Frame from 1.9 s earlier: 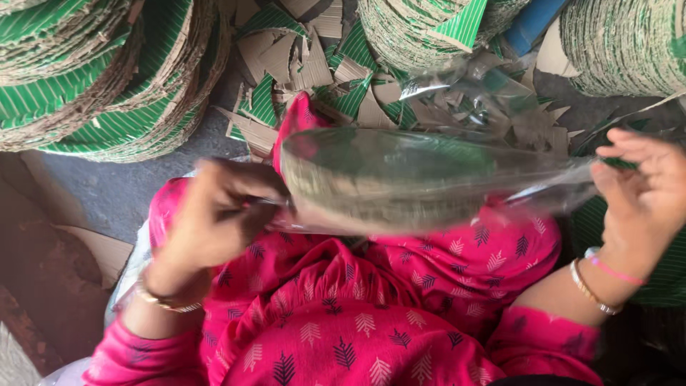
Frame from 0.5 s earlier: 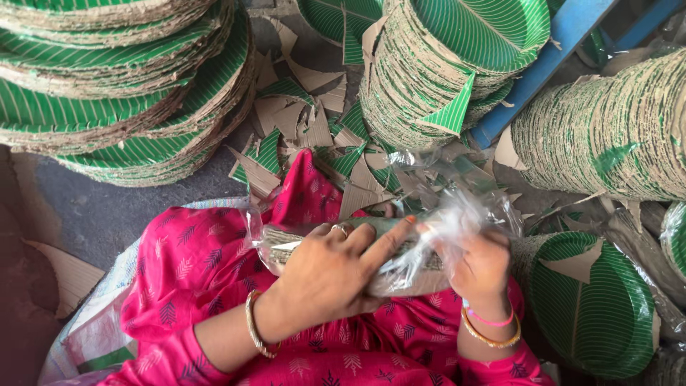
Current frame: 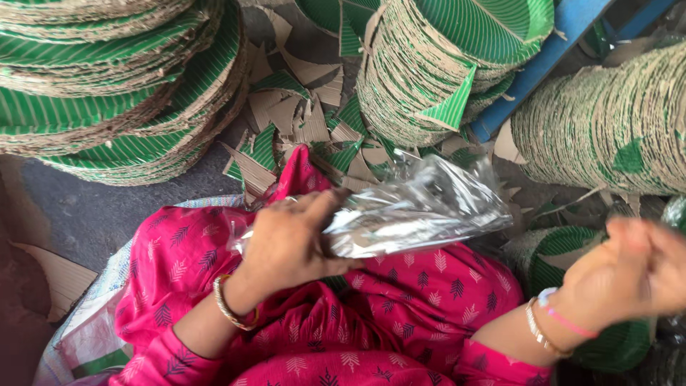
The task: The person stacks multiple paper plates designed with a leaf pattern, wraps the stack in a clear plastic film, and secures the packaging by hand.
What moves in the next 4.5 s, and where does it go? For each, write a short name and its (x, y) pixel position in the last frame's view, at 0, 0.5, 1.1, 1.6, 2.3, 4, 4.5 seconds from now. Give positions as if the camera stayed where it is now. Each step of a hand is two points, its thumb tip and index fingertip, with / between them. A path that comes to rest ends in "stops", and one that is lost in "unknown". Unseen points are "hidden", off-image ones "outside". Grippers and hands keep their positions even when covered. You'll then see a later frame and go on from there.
stack of green leaf-pattern paper plates in clear plastic: (381, 222) (387, 249) (366, 251) (358, 245) (371, 226) outside (474, 146)
left hand: (357, 268)/(341, 195) (326, 287)/(324, 219) (326, 267)/(318, 227) (242, 206)/(295, 183) (265, 101)/(284, 133) outside/(540, 9) (455, 5)/(446, 55)
right hand: (646, 250)/(656, 247) (490, 220)/(444, 189) (439, 224)/(442, 210) (530, 211)/(515, 196) (530, 266)/(492, 273) unknown

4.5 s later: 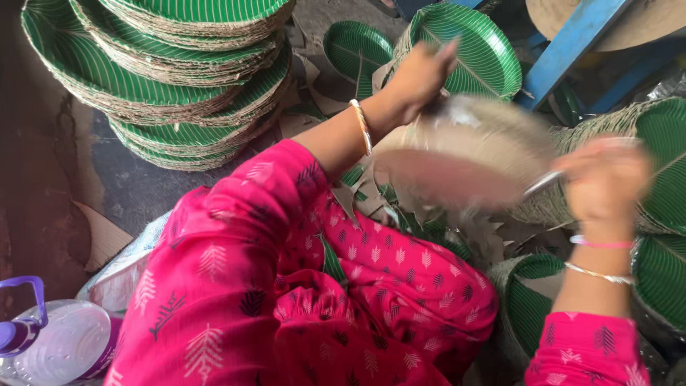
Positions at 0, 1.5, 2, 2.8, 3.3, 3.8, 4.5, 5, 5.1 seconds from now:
stack of green leaf-pattern paper plates in clear plastic: (463, 153) (505, 105) (392, 173) (397, 204) (597, 156) (548, 216) (535, 102) (516, 112) (507, 114)
left hand: (454, 53)/(447, 83) (369, 63)/(374, 67) (376, 84)/(375, 94) (359, 74)/(362, 86) (441, 44)/(443, 57) (440, 33)/(443, 50) (432, 54)/(432, 80) (414, 72)/(408, 103) (395, 76)/(392, 103)
right hand: (590, 164)/(583, 165) (544, 143)/(538, 133) (490, 106)/(493, 122) (531, 186)/(530, 192) (590, 195)/(583, 179) (575, 188)/(562, 182) (602, 218)/(594, 211) (586, 203)/(581, 204) (553, 205)/(557, 203)

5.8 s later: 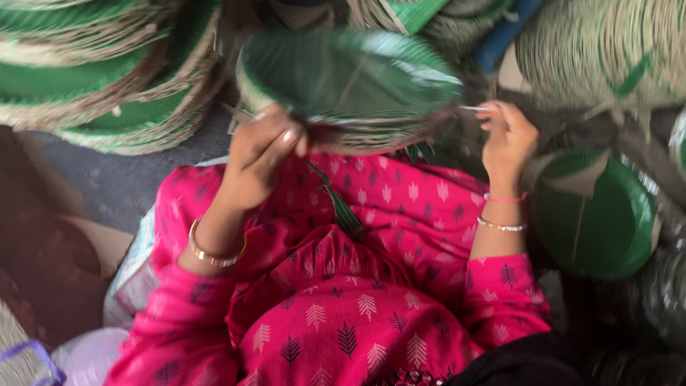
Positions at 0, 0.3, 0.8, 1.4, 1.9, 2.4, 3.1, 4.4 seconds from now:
stack of green leaf-pattern paper plates in clear plastic: (348, 91) (376, 165) (343, 145) (352, 147) (360, 149) (379, 141) (388, 153) (372, 153)
left hand: (293, 133)/(298, 151) (295, 170)/(295, 189) (199, 106)/(214, 126) (227, 117)/(237, 140) (219, 122)/(233, 132) (262, 146)/(276, 161) (329, 201)/(338, 216) (367, 211)/(371, 229)
right hand: (498, 105)/(487, 104) (457, 128)/(450, 141) (410, 162)/(416, 165) (417, 127)/(427, 139) (412, 191)/(415, 182) (436, 139)/(442, 128) (462, 143)/(455, 124) (419, 110)/(429, 99)

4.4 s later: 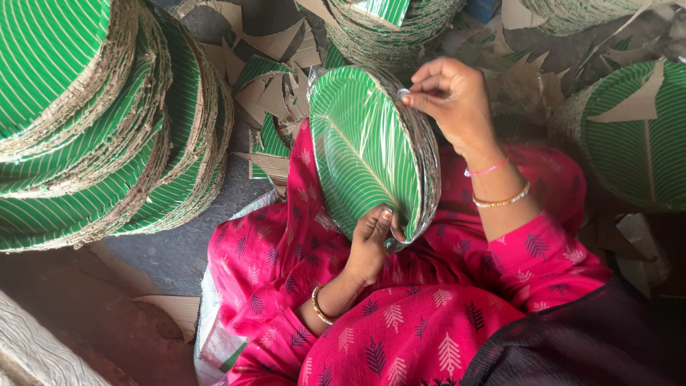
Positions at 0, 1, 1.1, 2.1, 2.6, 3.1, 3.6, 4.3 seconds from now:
stack of green leaf-pattern paper plates in clear plastic: (373, 153) (379, 159) (378, 157) (382, 149) (395, 153) (399, 158) (374, 166) (413, 161)
left hand: (386, 210)/(395, 226) (366, 220)/(380, 235) (367, 219)/(380, 234) (361, 216)/(370, 231) (345, 217)/(357, 231) (369, 220)/(381, 235) (364, 214)/(378, 226) (322, 199)/(340, 203)
right hand: (407, 98)/(414, 83) (419, 104)/(417, 108) (421, 105)/(420, 114) (448, 128)/(447, 111) (460, 141)/(457, 128) (466, 110)/(471, 105) (451, 130)/(457, 115) (482, 120)/(477, 105)

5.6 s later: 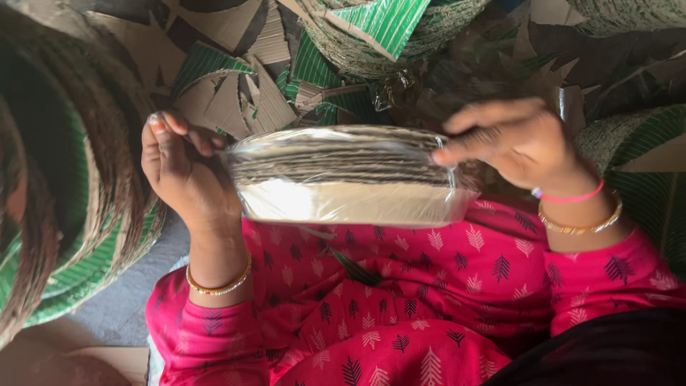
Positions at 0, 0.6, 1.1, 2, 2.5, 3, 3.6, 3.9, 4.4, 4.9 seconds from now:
stack of green leaf-pattern paper plates in clear plastic: (345, 177) (337, 186) (308, 196) (301, 200) (314, 203) (325, 164) (366, 136) (356, 137) (350, 140) (367, 159)
left hand: (155, 123)/(184, 135) (196, 109)/(220, 119) (216, 104)/(235, 112) (168, 118)/(191, 128) (150, 141)/(171, 152) (152, 156)/(166, 162) (264, 159)/(285, 172) (278, 158)/(300, 170) (284, 154)/(307, 167) (255, 163)/(278, 176)
right hand: (452, 153)/(440, 136) (417, 197)/(403, 190) (352, 258)/(330, 254) (380, 243)/(377, 260) (431, 154)/(460, 151) (446, 100)/(447, 84) (456, 67)/(465, 59) (457, 67)/(466, 45) (448, 71)/(450, 40) (467, 64)/(474, 46)

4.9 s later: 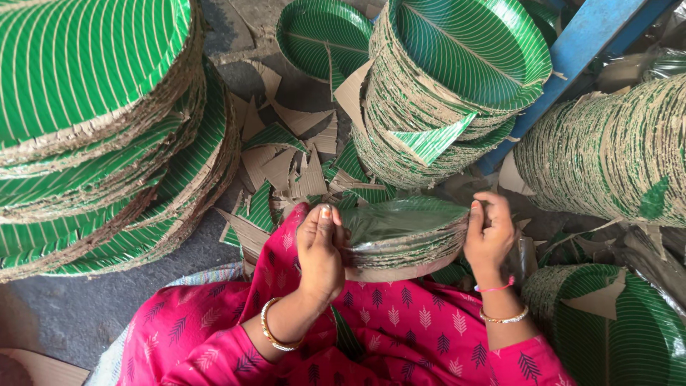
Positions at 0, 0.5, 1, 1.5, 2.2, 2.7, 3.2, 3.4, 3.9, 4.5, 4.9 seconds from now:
stack of green leaf-pattern paper plates in clear plastic: (399, 238) (387, 233) (335, 247) (344, 297) (278, 253) (309, 281) (352, 292) (412, 278) (332, 292) (333, 292) (351, 275)
left hand: (324, 208)/(336, 223) (288, 161)/(305, 173) (307, 201)/(328, 216) outside (282, 255)/(299, 277) (249, 280)/(264, 306) (150, 303)/(197, 328) (212, 182)/(236, 202) (287, 165)/(301, 175) (346, 258)/(359, 242) (357, 303)/(386, 209)
right hand: (477, 203)/(483, 195) (416, 268)/(437, 211) outside/(354, 336) (343, 265)/(344, 253) (395, 229)/(370, 233) (419, 238)/(416, 208) (464, 211)/(461, 185) (487, 200)/(481, 177) (406, 245)/(400, 210) (362, 235)/(368, 234) (399, 228)/(395, 223)

